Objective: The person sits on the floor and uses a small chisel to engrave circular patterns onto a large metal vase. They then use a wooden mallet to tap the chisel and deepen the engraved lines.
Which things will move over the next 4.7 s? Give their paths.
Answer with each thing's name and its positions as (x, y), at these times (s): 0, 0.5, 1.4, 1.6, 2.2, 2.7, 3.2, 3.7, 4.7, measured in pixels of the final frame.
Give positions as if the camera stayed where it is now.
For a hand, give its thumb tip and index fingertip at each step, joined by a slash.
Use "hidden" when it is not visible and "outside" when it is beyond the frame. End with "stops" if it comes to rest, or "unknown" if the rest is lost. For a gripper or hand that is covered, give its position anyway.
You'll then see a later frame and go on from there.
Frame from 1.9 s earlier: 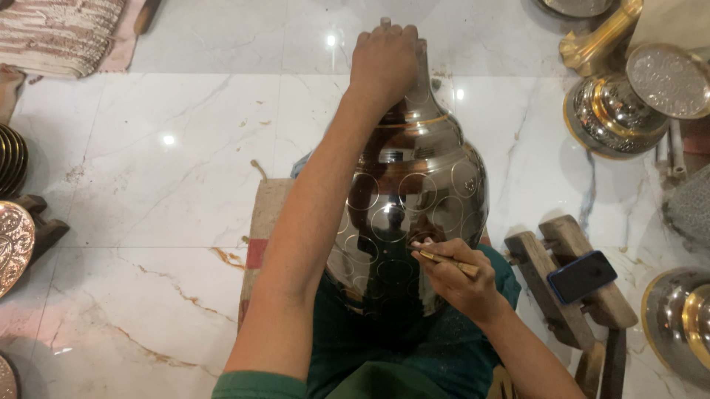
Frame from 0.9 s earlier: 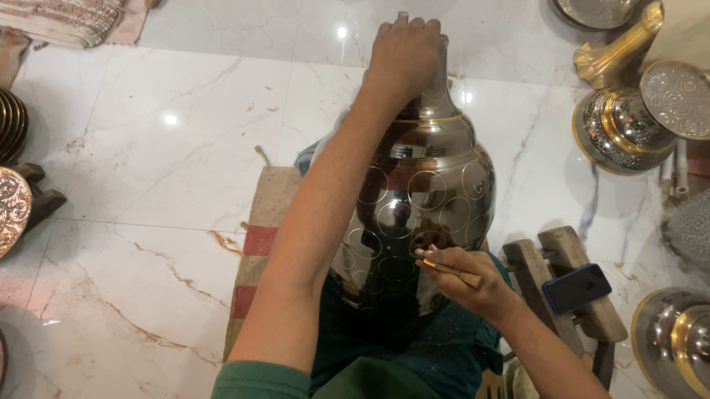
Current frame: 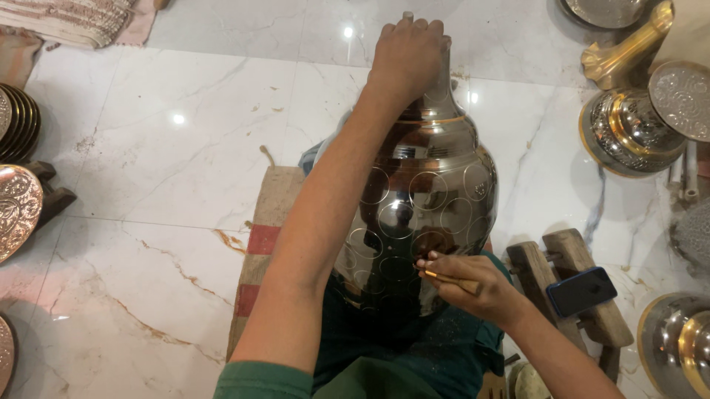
small wooden-handled engraving chisel: (449, 279) (466, 298) (436, 281) (437, 282) (434, 287) (432, 289) (430, 290) (432, 295) (456, 299)
left hand: (445, 41)/(432, 38) (438, 37)/(431, 24) (308, 252)/(293, 238) (307, 254)/(293, 240) (305, 255)/(292, 241) (306, 255)/(293, 241) (307, 254)/(293, 240) (306, 256)/(293, 241) (313, 264)/(299, 246)
right hand: (435, 284)/(423, 273) (440, 290)/(452, 297) (409, 269)/(422, 281) (411, 271)/(425, 283) (412, 278)/(419, 286) (412, 284)/(419, 288) (415, 292)/(414, 282) (419, 300)/(414, 285) (436, 302)/(444, 306)

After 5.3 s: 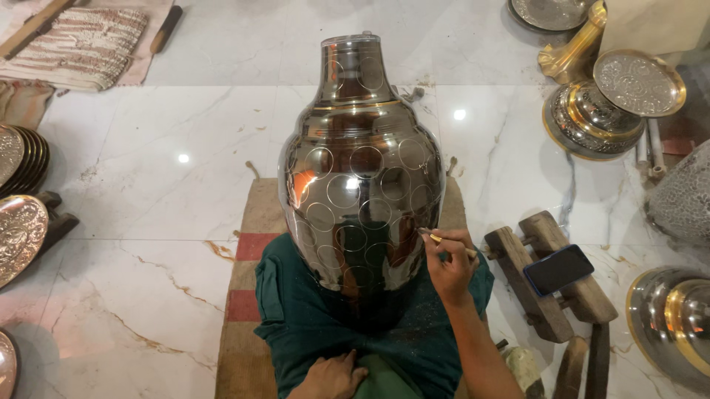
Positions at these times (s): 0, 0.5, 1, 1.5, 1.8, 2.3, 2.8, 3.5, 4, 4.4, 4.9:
small wooden-handled engraving chisel: (448, 244) (440, 250) (439, 251) (435, 249) (434, 251) (433, 257) (468, 258) (484, 259) (495, 284) (475, 281) (455, 299)
left hand: (367, 368)/(354, 351) (352, 368)/(336, 369) (328, 323)/(303, 268) (324, 324)/(303, 267) (326, 324)/(303, 266) (326, 325)/(303, 268) (303, 300)/(285, 268) (284, 246)/(261, 242) (292, 272)/(266, 261) (256, 280)/(266, 274) (242, 148)/(197, 124)
right hand: (423, 236)/(439, 245) (415, 241)/(430, 256) (413, 242)/(429, 259) (410, 243)/(429, 259) (410, 246)/(430, 260) (408, 254)/(425, 265) (447, 251)/(458, 257) (475, 253)/(480, 250) (488, 278)/(492, 277) (458, 276)/(462, 274) (442, 299)/(443, 289)

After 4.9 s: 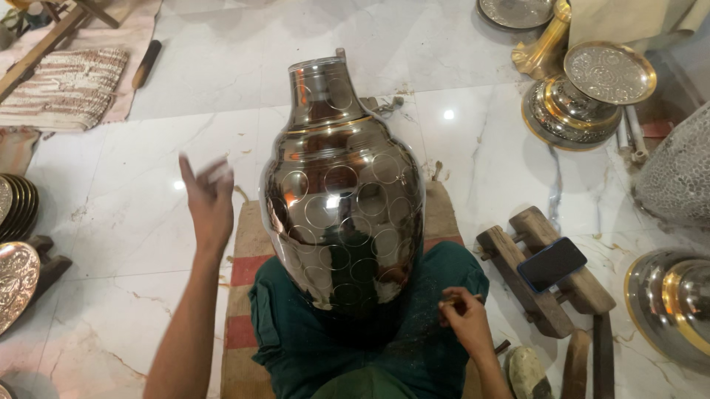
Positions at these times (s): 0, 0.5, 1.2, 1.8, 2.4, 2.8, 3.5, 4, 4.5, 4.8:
large shiny metal vase: (342, 198) (342, 200) (346, 200) (366, 207) (356, 204) (352, 203) stops
small wooden-handled engraving chisel: (455, 304) (413, 331) (408, 344) (438, 295) (482, 267) (437, 206) (411, 186) (415, 194) stops
left hand: (227, 175)/(179, 156) (289, 47)/(274, 24) (324, 64)/(308, 77) (375, 65)/(366, 72) (358, 66)/(352, 62) (358, 71)/(353, 63) (356, 74)/(352, 66) stops
right hand: (442, 304)/(442, 294) (401, 337)/(402, 307) (401, 346)/(406, 313) (430, 292)/(427, 288) (463, 264)/(466, 259) (410, 210)/(414, 203) (385, 195)/(403, 198) (387, 201)/(404, 206) (392, 203)/(407, 206) (392, 209)/(402, 210)

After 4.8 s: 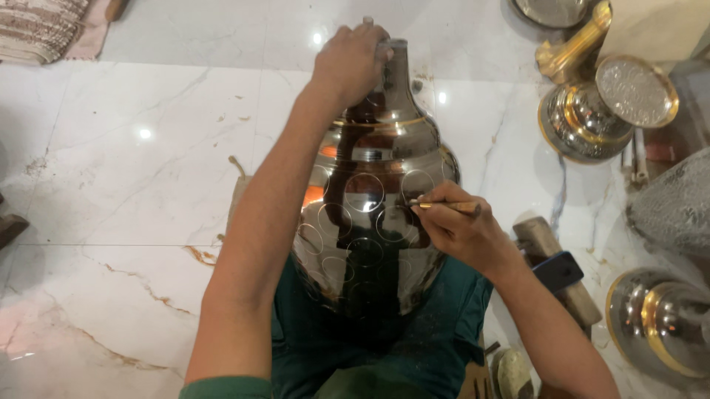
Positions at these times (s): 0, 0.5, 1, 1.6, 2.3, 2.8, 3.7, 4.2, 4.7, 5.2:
small wooden-handled engraving chisel: (445, 205) (458, 224) (442, 240) (440, 248) (438, 250) (436, 261) (437, 273) (437, 271) (437, 271) (444, 283)
left hand: (386, 54)/(382, 42) (382, 50)/(377, 33) (379, 50)/(373, 26) (378, 49)/(373, 25) (375, 48)/(371, 29) (376, 46)/(371, 28) (380, 45)/(371, 34) (378, 44)/(371, 35) (376, 43)/(369, 33) (374, 42)/(368, 25)
right hand: (419, 213)/(430, 217) (422, 220)/(430, 220) (414, 229)/(427, 241) (410, 237)/(425, 252) (407, 245)/(422, 257) (405, 255)/(420, 262) (410, 266)/(420, 275) (410, 264)/(415, 268) (413, 280)/(415, 274) (414, 278)/(424, 282)

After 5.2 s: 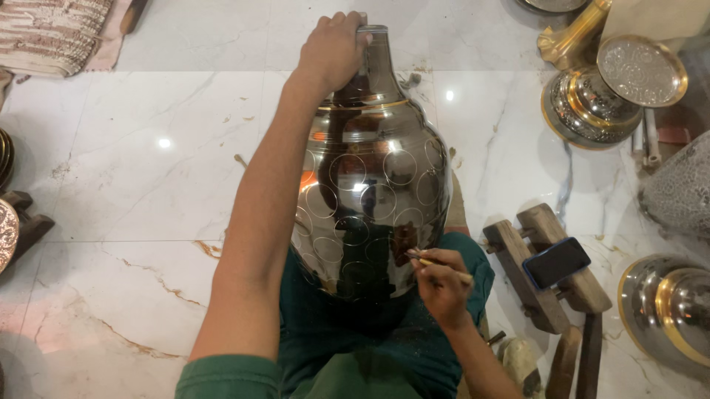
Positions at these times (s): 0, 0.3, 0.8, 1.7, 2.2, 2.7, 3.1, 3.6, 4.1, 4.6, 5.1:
small wooden-handled engraving chisel: (442, 268) (427, 273) (424, 274) (422, 276) (422, 281) (424, 283) (425, 283) (426, 286) (427, 289) (462, 272) (427, 310)
left hand: (365, 36)/(359, 20) (362, 35)/(354, 22) (359, 34)/(351, 22) (358, 33)/(351, 21) (360, 36)/(354, 23) (361, 35)/(356, 20) (362, 35)/(357, 21) (364, 37)/(358, 24) (363, 36)/(355, 23) (362, 35)/(357, 23) (359, 24)/(345, 39)
right hand: (412, 264)/(422, 268) (401, 262)/(414, 272) (397, 264)/(414, 280) (395, 270)/(412, 282) (405, 282)/(404, 272) (407, 284)/(403, 271) (411, 287)/(405, 279) (412, 290)/(404, 279) (414, 297)/(405, 279) (435, 272)/(444, 276) (417, 313)/(425, 275)

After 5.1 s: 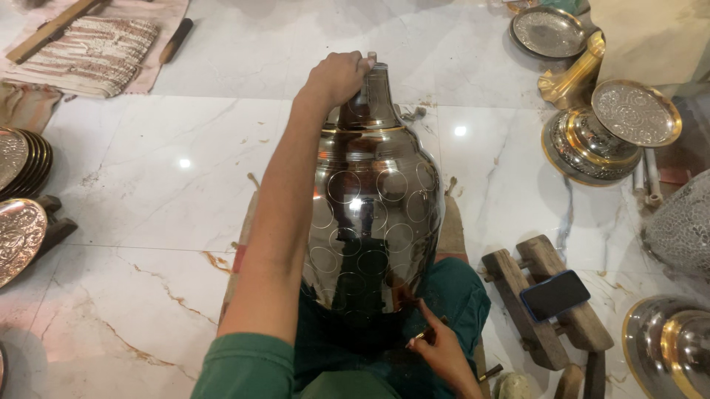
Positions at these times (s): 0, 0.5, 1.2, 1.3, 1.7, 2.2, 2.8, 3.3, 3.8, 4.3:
small wooden-handled engraving chisel: (424, 336) (431, 304) (464, 231) (446, 211) (434, 196) (433, 197) (438, 207) (442, 211) (438, 243) (434, 243)
left hand: (367, 61)/(356, 73) (379, 63)/(370, 72) (378, 72)/(375, 67) (379, 74)/(375, 67) (380, 78)/(377, 70) (378, 80)/(377, 70) (376, 80)/(376, 71) (376, 78)/(374, 64) (371, 76)/(370, 66) (368, 77)/(367, 65)
right hand: (413, 338)/(423, 300) (426, 306)/(424, 278) (438, 234)/(443, 228) (420, 214)/(424, 208) (408, 201)/(422, 202) (409, 203)/(430, 209) (412, 214)/(436, 221) (418, 217)/(434, 224) (411, 232)/(423, 244) (404, 235)/(416, 247)

